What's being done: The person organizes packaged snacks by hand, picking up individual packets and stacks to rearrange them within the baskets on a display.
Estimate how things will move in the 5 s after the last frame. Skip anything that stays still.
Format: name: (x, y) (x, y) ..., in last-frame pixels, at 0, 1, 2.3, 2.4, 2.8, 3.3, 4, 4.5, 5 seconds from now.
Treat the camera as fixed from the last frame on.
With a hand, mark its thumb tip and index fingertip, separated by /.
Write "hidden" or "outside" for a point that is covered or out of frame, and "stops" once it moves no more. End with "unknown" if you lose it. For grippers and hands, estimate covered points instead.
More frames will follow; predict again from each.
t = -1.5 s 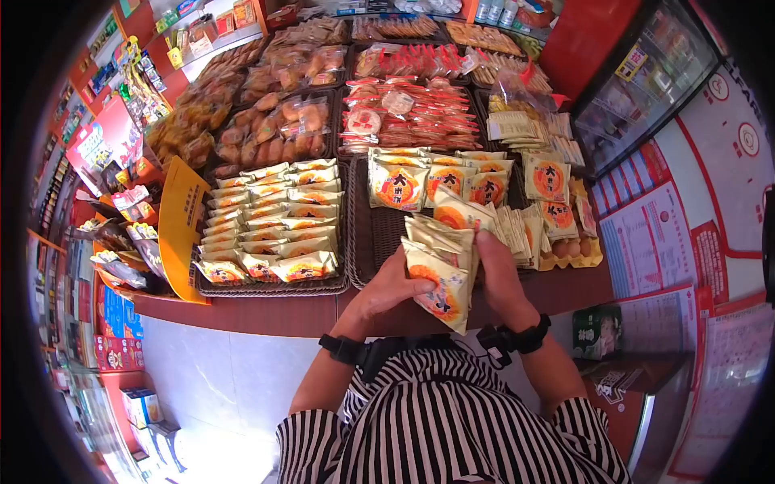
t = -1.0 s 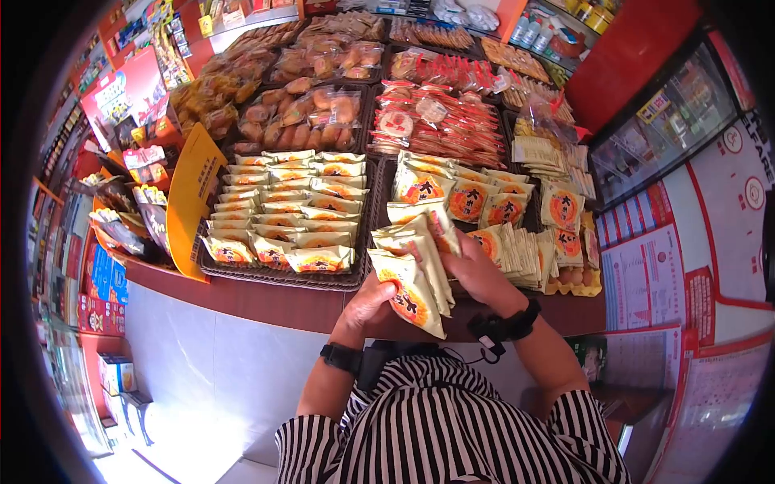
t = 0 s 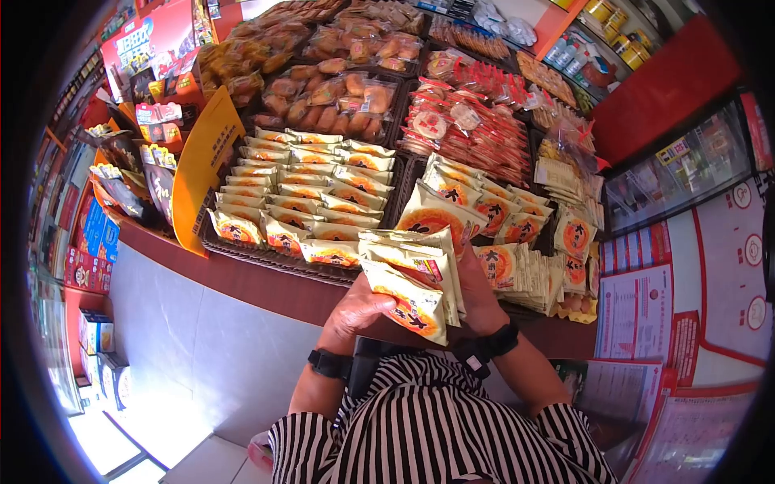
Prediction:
bunch of yellow rice cracker packets: (409, 283) (363, 281) (380, 278) (378, 277) (397, 276) (405, 275) (410, 273) (415, 271) (444, 272)
yellow rice cracker packet: (436, 219) (452, 216) (447, 211) stops
yellow rice cracker packet: (495, 266) (495, 266) (495, 266) (495, 266) (495, 268) (504, 250) (494, 229) stops
left hand: (392, 304)/(404, 257) (365, 313)/(353, 263) (383, 305)/(368, 262) (378, 302)/(365, 262) (389, 292)/(384, 258) (400, 292)/(391, 259) unknown
right hand: (446, 250)/(443, 226) (486, 210)/(482, 209) (483, 207)/(487, 194) (498, 214)/(502, 200) (503, 274)/(509, 246) (518, 252)/(522, 240) (511, 232)/(516, 224) (513, 233)/(518, 219) (498, 263)/(489, 251)

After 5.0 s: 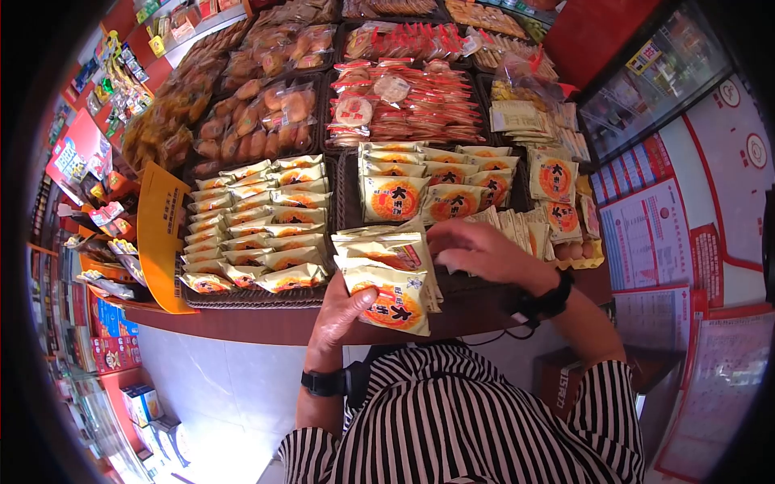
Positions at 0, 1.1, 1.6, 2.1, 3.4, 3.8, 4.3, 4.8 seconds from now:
bunch of yellow rice cracker packets: (386, 276) (374, 278) (397, 274) (416, 272) (386, 282) (386, 283) (380, 293) (373, 351)
stack of pale yellow snack packets: (494, 227) (477, 244) (530, 235) (562, 198) (569, 197) stops
small stack of yellow rice cracker packets: (532, 234) (532, 234) (532, 234) (532, 234) (519, 243) (573, 248) (448, 285) (401, 388)
left hand: (372, 291)/(374, 258) (354, 295)/(356, 259) (378, 291)/(380, 257) (409, 290)/(401, 256) (371, 301)/(374, 266) (366, 299)/(372, 261) (350, 312)/(373, 269) (316, 322)/(346, 306)
right hand: (439, 254)/(430, 239) (488, 234)/(500, 215) (552, 218)/(554, 215) (581, 201)/(591, 204) (511, 248)/(543, 226) (571, 251)/(583, 226) (442, 291)/(463, 238) (437, 335)/(421, 286)

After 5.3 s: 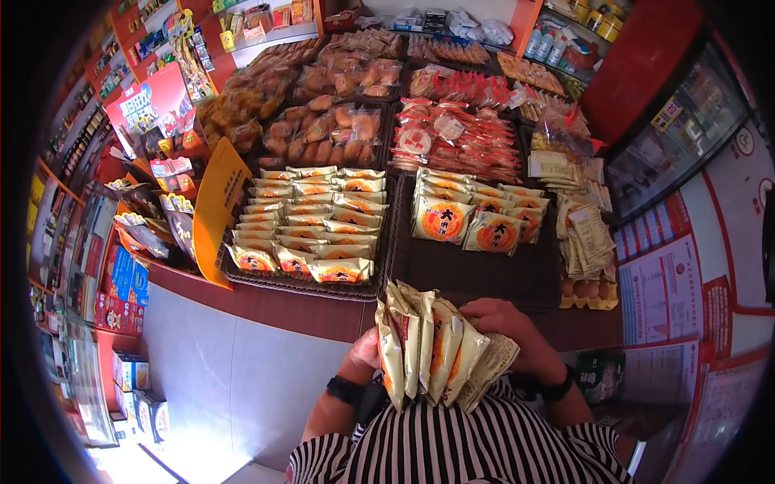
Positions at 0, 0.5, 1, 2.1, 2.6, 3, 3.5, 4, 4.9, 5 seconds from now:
bunch of yellow rice cracker packets: (421, 345) (394, 338) (373, 338) (372, 327) (424, 326) (437, 315) (468, 329) (448, 333) (453, 325) (451, 325)
yellow rice cracker packet: (490, 368) (515, 262) (491, 214) (539, 206) (477, 270) (470, 264) (508, 282) (535, 257) (475, 280) (473, 280)
left hand: (377, 325)/(419, 313) (351, 317)/(377, 312) (319, 322)/(349, 307) (321, 327)/(344, 303) (379, 322)/(406, 301) (390, 319)/(406, 298) (445, 341)/(447, 304) (422, 346)/(424, 313) (422, 335)/(428, 303) (420, 337)/(426, 305)
right hand: (475, 358)/(474, 329) (535, 264)/(529, 239) (512, 209)/(502, 201) (555, 223)/(560, 215) (496, 293)/(497, 265) (481, 307)/(472, 285) (528, 287)/(520, 272) (549, 257)/(550, 249) (511, 253)/(502, 249) (504, 236)/(510, 216)

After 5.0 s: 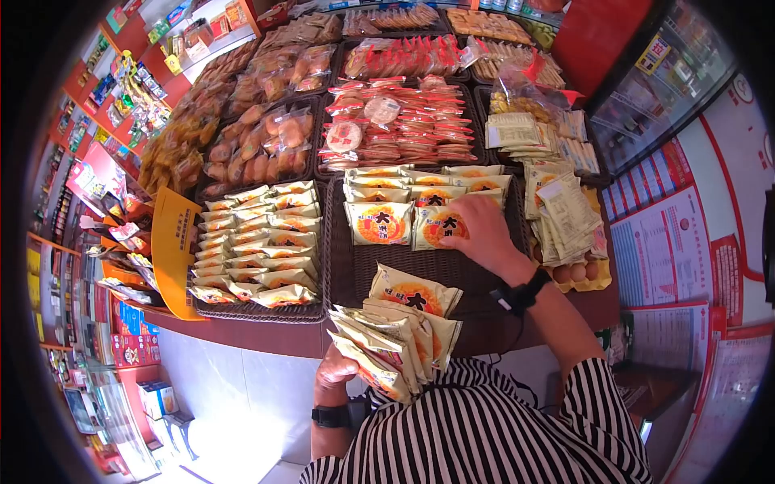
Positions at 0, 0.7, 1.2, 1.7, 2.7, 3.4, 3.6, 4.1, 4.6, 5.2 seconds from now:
bunch of yellow rice cracker packets: (391, 347) (389, 343) (388, 342) (388, 341) (363, 345) (367, 341) (368, 340) (377, 333) stops
yellow rice cracker packet: (413, 294) (408, 288) (405, 289) (405, 285) (368, 249) (370, 242) (369, 243) (379, 234) stops
left hand: (352, 368)/(368, 324) (354, 362)/(363, 315) (351, 363)/(363, 319) (355, 362)/(364, 317) (334, 371)/(342, 327) (339, 366)/(347, 322) (342, 364)/(350, 322) (351, 356)/(355, 314) (355, 353)/(362, 310) (354, 352)/(361, 310)
right hand: (445, 238)/(450, 213) (437, 228)/(437, 213) (439, 229)/(438, 203) (430, 267)/(433, 249) (387, 251)/(390, 241) (388, 248)/(389, 234) (390, 244)/(391, 239) (397, 230)/(398, 227) (398, 222)/(396, 206) (410, 250)/(421, 235)

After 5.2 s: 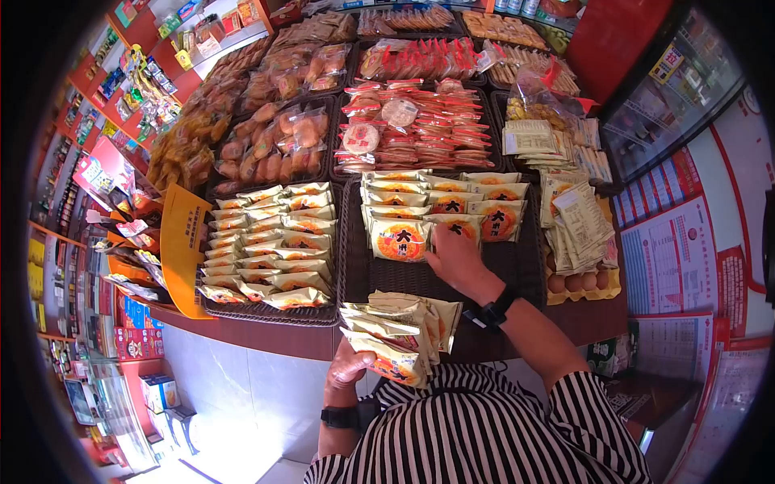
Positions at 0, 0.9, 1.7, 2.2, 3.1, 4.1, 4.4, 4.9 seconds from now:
bunch of yellow rice cracker packets: (396, 336) (414, 341) (410, 343) (407, 341) (406, 345) (401, 340) stops
yellow rice cracker packet: hidden (468, 312) (507, 293) (508, 252) (500, 240) (502, 234) (500, 237) (496, 239)
left hand: (370, 358)/(376, 315) (389, 358)/(399, 312) (373, 344)/(391, 319) (371, 351)/(390, 314) (372, 360)/(393, 319) (375, 357)/(393, 315) (381, 354)/(397, 312) (375, 354)/(391, 313)
right hand: (427, 256)/(439, 241) (475, 301)/(461, 294) (533, 282)/(521, 270) (527, 246)/(520, 235) (519, 230)/(515, 219) (510, 237)/(518, 216) (511, 240)/(521, 218) (467, 288)/(462, 268)

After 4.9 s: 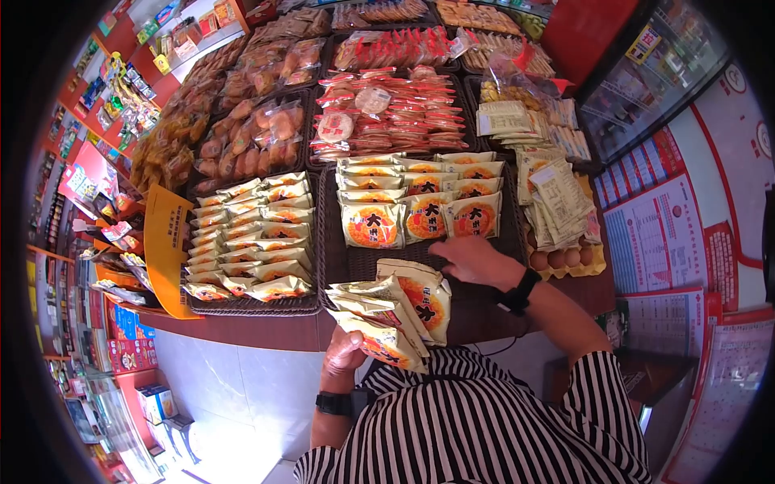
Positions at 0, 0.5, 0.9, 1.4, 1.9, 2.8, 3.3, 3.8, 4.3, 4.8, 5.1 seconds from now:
bunch of yellow rice cracker packets: (380, 319) (375, 319) (374, 321) (372, 322) (377, 324) (377, 326) (378, 326) (376, 322) (370, 314) (373, 317) (364, 328)
yellow rice cracker packet: (419, 298) (412, 296) (411, 297) (410, 298) (415, 301) (415, 303) (416, 302) (413, 294) (413, 286) (416, 287) (400, 289)
right hand: (447, 268)/(441, 248) (448, 248)/(442, 232) (442, 267)/(427, 246) (439, 257)/(421, 231) (447, 239)/(429, 224) (458, 234)/(444, 227) (458, 245)/(449, 243) (425, 300)/(412, 268) (427, 272)/(430, 264) (437, 261)/(440, 254) (413, 314)/(402, 281)

